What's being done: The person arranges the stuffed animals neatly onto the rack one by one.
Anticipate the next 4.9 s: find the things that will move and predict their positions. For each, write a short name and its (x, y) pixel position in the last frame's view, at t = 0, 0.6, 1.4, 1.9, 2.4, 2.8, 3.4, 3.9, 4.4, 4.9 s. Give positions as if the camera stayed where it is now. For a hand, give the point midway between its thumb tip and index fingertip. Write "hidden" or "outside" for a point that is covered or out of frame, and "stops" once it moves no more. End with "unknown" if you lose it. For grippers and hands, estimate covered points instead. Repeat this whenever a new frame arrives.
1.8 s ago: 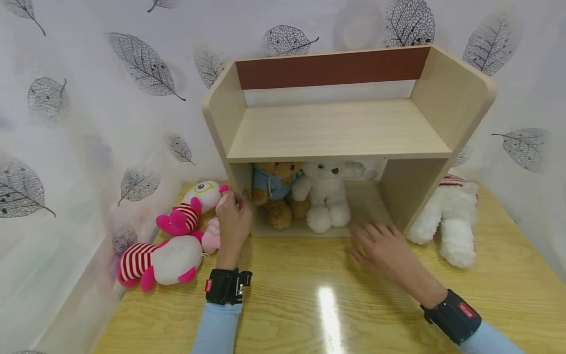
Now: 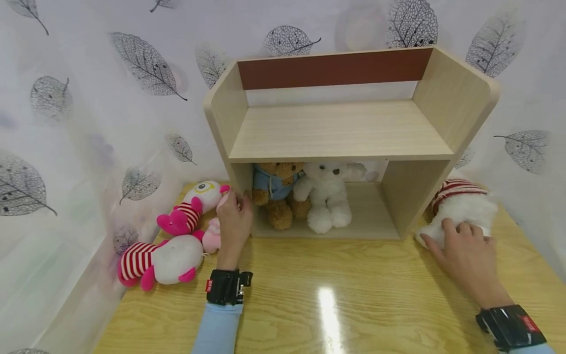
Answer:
white teddy bear in striped sweater: (460, 201) (469, 201) (469, 202) (476, 202) (482, 201) (469, 215) (469, 219) (467, 219) (463, 217) (463, 216)
right hand: (438, 236) (443, 231) (474, 231) unknown

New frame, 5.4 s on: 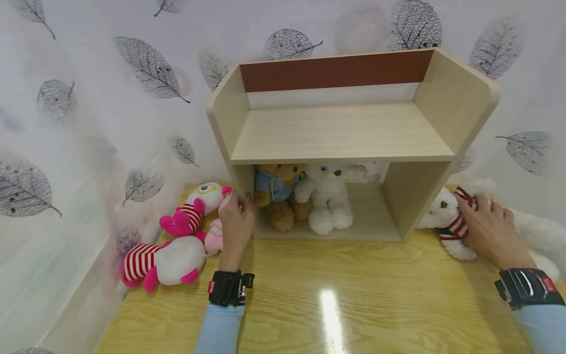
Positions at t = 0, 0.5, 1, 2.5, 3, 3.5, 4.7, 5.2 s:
white teddy bear in striped sweater: (463, 217) (467, 219) (483, 232) (405, 245) (389, 231) (379, 214) (369, 195) (369, 195)
right hand: (461, 215) (463, 216) (476, 225) (398, 243) (385, 227) (379, 209) (372, 186) (360, 217)

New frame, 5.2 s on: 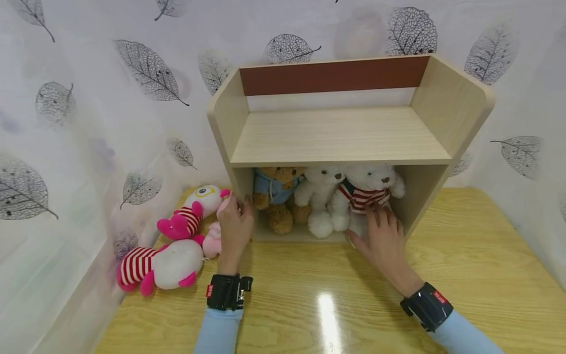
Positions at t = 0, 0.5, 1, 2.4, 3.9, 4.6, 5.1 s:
large pink and white panda plush with yellow glasses: (159, 266) (159, 266) (159, 266) (159, 266) (164, 271) (181, 260) (189, 249)
left hand: (246, 200) (247, 199) (246, 199) (204, 246) (182, 264) (173, 240) (165, 230)
right hand: (359, 220) (354, 226) (353, 215) (429, 200) (420, 210) stops

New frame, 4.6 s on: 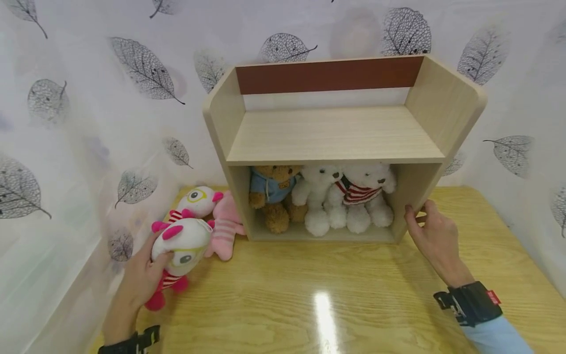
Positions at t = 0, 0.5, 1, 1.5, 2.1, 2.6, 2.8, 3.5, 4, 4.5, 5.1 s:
large pink and white panda plush with yellow glasses: (177, 259) (185, 248) (181, 245) (182, 244) (183, 242) (182, 243) (180, 238) (198, 228) (254, 225) (322, 218) (381, 210)
left hand: (169, 240) (161, 229) (159, 240) (172, 248) (174, 246) (169, 247) (168, 243) (196, 243) (251, 244) (310, 241) (355, 240)

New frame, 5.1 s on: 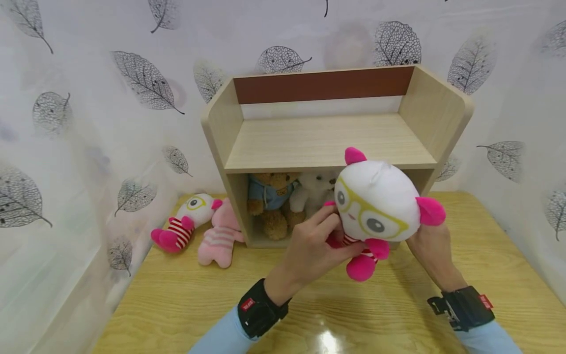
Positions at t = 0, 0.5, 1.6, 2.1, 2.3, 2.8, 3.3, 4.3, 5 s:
large pink and white panda plush with yellow glasses: (373, 213) (389, 202) (390, 117) (387, 99) (386, 95) (385, 86) (390, 80) stops
left hand: (350, 244) (363, 231) (376, 155) (372, 136) (370, 131) (366, 124) (374, 118) (380, 117) (387, 123)

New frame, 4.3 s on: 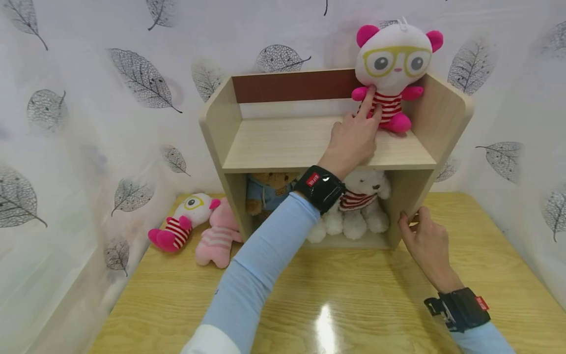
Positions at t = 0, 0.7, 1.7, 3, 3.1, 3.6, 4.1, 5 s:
left hand: (379, 118) (387, 123) (413, 196) (314, 248) (306, 249) (256, 245) (217, 239) (219, 252)

